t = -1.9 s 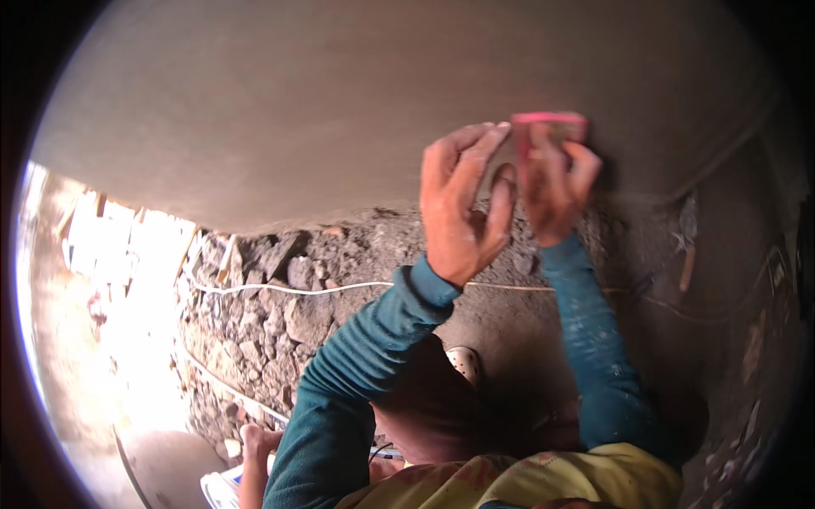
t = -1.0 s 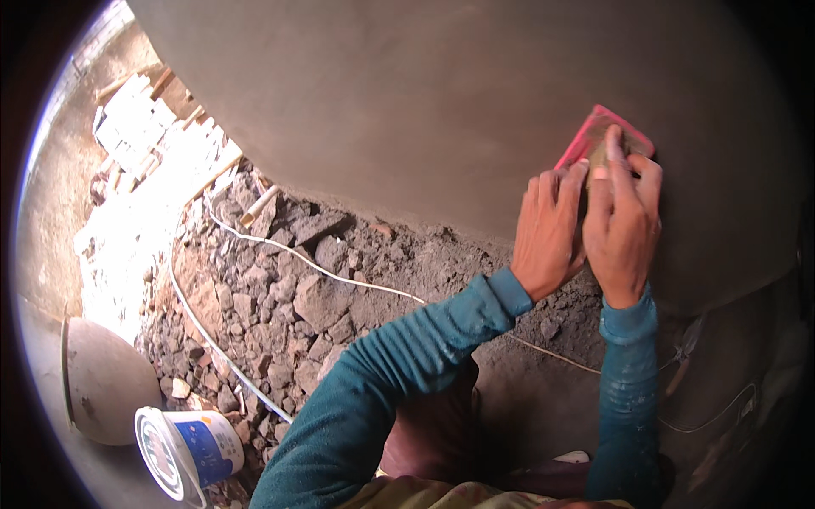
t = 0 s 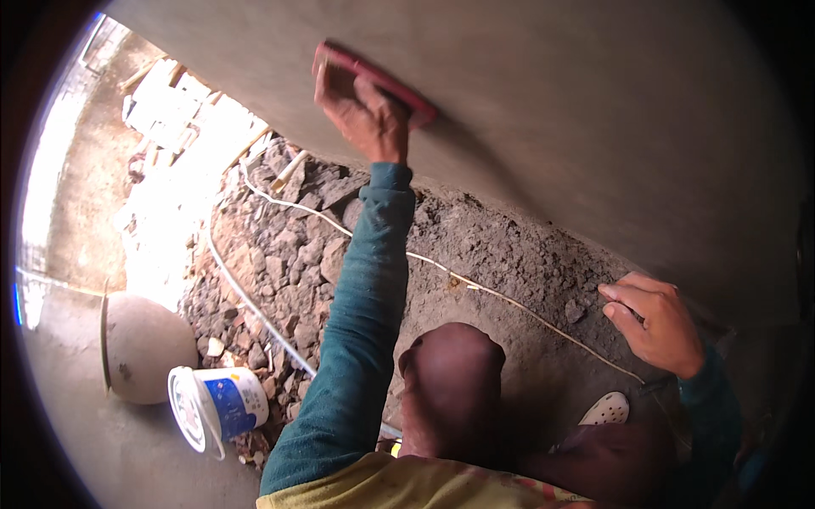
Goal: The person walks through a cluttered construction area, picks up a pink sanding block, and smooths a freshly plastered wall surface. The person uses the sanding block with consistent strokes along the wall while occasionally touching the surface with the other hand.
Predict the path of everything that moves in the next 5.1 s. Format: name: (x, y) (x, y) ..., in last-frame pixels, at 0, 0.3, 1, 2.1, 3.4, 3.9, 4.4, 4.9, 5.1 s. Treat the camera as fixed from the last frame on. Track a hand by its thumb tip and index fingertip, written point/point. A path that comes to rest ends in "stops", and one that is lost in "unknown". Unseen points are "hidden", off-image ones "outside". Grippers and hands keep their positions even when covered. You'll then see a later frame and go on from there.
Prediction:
pink sanding block with wooden handle: (377, 87) (401, 110) (440, 95) (426, 82) (493, 106) (424, 54) (559, 104) (564, 109) (507, 59)
left hand: (371, 85)/(340, 72) (379, 91)/(348, 80) (476, 111)/(433, 87) (419, 80)/(381, 56) (504, 109)/(464, 65) (410, 44)/(364, 18) (570, 113)/(541, 65) (584, 125)/(557, 67) (519, 52)/outside
right hand: (608, 310)/(602, 290) (615, 356)/(602, 339) (704, 248)/(690, 215) (684, 187)/(673, 139) (706, 194)/(693, 143) (706, 229)/(695, 176) (706, 253)/(694, 202) (718, 289)/(717, 239) (714, 310)/(712, 261)

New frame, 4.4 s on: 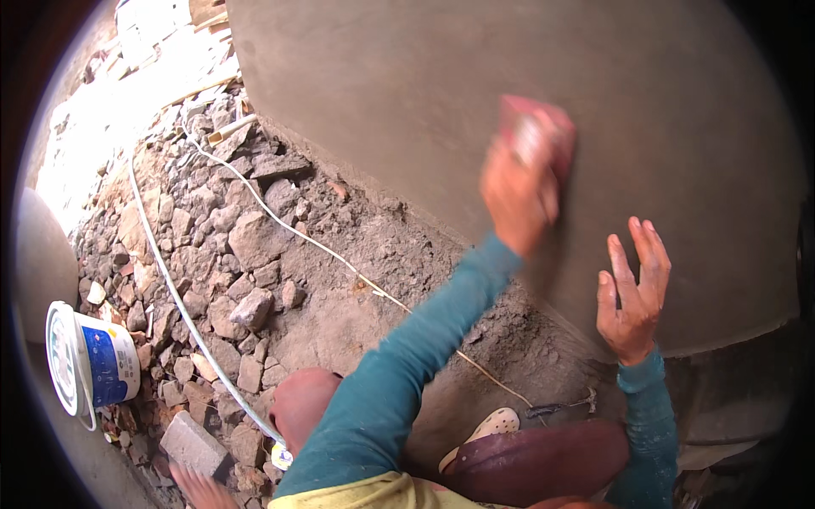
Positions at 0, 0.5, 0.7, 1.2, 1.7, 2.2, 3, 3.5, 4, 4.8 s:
pink sanding block with wooden handle: (534, 150) (540, 154) (518, 105) (530, 156) (515, 116) (538, 111) (562, 167) (556, 186) (552, 114) (582, 215)
left hand: (537, 160)/(535, 120) (546, 170)/(552, 125) (526, 105)/(523, 50) (534, 159)/(537, 114) (515, 108)/(520, 62) (547, 117)/(554, 63) (565, 171)/(579, 125) (557, 186)/(570, 144) (550, 114)/(560, 61) (586, 226)/(597, 187)
right hand: (616, 275)/(615, 237) (626, 298)/(629, 261) (620, 316)/(621, 280) (619, 272)/(625, 234) (612, 247)/(622, 204) (615, 265)/(632, 222) (642, 285)/(655, 246) (655, 282)/(671, 242) (647, 280)/(660, 243) (698, 281)/(716, 250)

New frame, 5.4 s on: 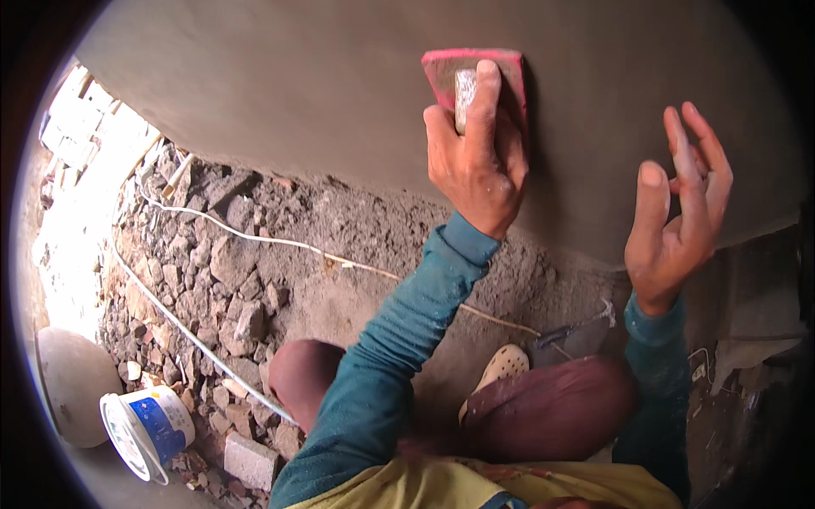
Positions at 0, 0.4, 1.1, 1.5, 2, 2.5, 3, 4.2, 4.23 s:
pink sanding block with wooden handle: (479, 115) (485, 75) (471, 253) (482, 267) (585, 308) (599, 240) (564, 230) (487, 218) (473, 211)
left hand: (500, 122)/(488, 70) (504, 85)/(495, 25) (467, 242)/(440, 229) (457, 262)/(472, 224) (375, 289)/(396, 289) (383, 276)/(402, 262) (440, 301)/(469, 279) (333, 280)/(350, 265) (332, 277)/(349, 263)
right hand: (650, 163)/(665, 112) (633, 168)/(632, 121) (516, 277)/(505, 280) (481, 277)/(445, 282) (602, 324)/(606, 288) (605, 236)/(625, 251) (577, 232)/(581, 244) (506, 219)/(524, 228) (496, 213)/(516, 222)

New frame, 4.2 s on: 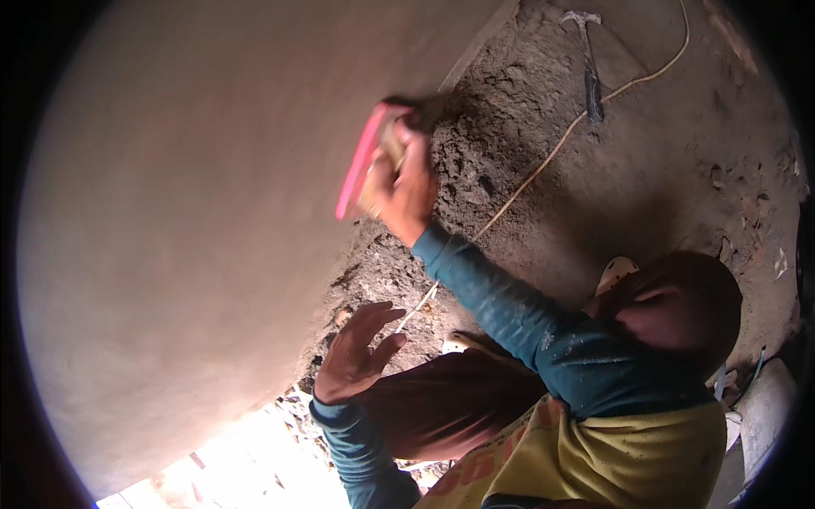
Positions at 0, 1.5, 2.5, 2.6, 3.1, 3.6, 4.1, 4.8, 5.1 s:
pink sanding block with wooden handle: (377, 162) (408, 114) (475, 15) (443, 57) (392, 116) (367, 90) (360, 110) (367, 111) (367, 104)
left hand: (402, 341)/(398, 315) (316, 260)/(317, 245) (325, 257)/(328, 242) (325, 253)/(328, 239) (338, 256)/(339, 242) (339, 263)/(339, 247) (321, 274)/(323, 263) (300, 270)/(275, 242) (306, 267)/(267, 236)
right hand: (384, 135)/(405, 109) (422, 91)/(437, 61) (473, 1)/outside (452, 38)/(457, 7) (401, 95)/(411, 58) (369, 93)/(376, 42) (368, 104)/(360, 53) (372, 107)/(353, 64) (370, 102)/(353, 60)

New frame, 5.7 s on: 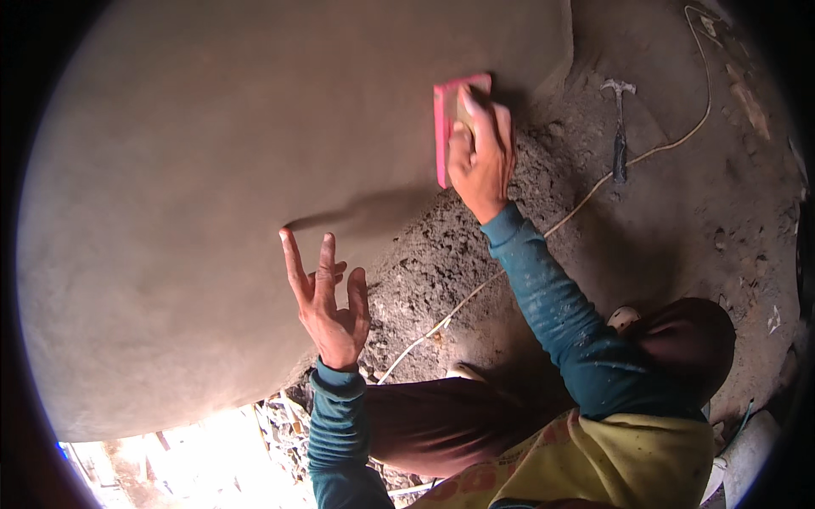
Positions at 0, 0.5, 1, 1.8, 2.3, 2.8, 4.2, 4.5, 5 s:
pink sanding block with wooden handle: (463, 129) (466, 117) (405, 152) (380, 157) (392, 180) (355, 181) (361, 187) (404, 133) (433, 100)
left hand: (351, 271)/(328, 229) (358, 274)/(332, 231) (359, 266)/(339, 230) (339, 274)/(323, 242) (332, 276)/(321, 250) (333, 271)/(317, 242) (312, 287)/(304, 261) (309, 291)/(297, 264) (333, 269)/(320, 239)
right hand: (468, 119)/(472, 77) (461, 120)/(465, 80) (404, 170)/(387, 131) (384, 181)/(356, 143) (394, 188)/(365, 158) (380, 198)/(346, 166) (375, 197)/(339, 175) (409, 135)/(387, 93) (427, 107)/(404, 69)

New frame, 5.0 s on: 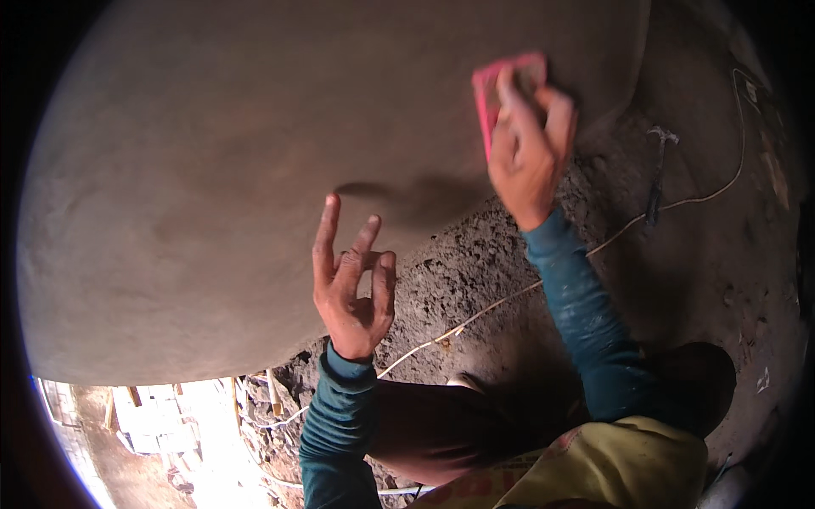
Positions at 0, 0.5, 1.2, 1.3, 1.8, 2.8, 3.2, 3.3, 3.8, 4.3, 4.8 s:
pink sanding block with wooden handle: (513, 109) (500, 63) (474, 78) (468, 118) (465, 112) (424, 84) (487, 98) (532, 64) (509, 108) (549, 67) (528, 116)
left hand: (374, 256)/(370, 222) (393, 252)/(386, 218) (390, 256)/(383, 228) (389, 259)/(383, 228) (382, 258)/(375, 225) (370, 260)/(362, 228) (372, 263)/(365, 233) (369, 263)/(363, 232) (387, 256)/(385, 223) (392, 253)/(392, 219) (397, 252)/(396, 222)
right hand: (503, 115)/(494, 73) (493, 78)/(469, 33) (470, 97)/(445, 50) (466, 127)/(448, 82) (464, 125)/(439, 86) (420, 90)/(377, 39) (477, 114)/(464, 69) (512, 68)/(513, 23) (508, 101)/(503, 57) (541, 65)/(538, 27) (532, 104)/(533, 63)

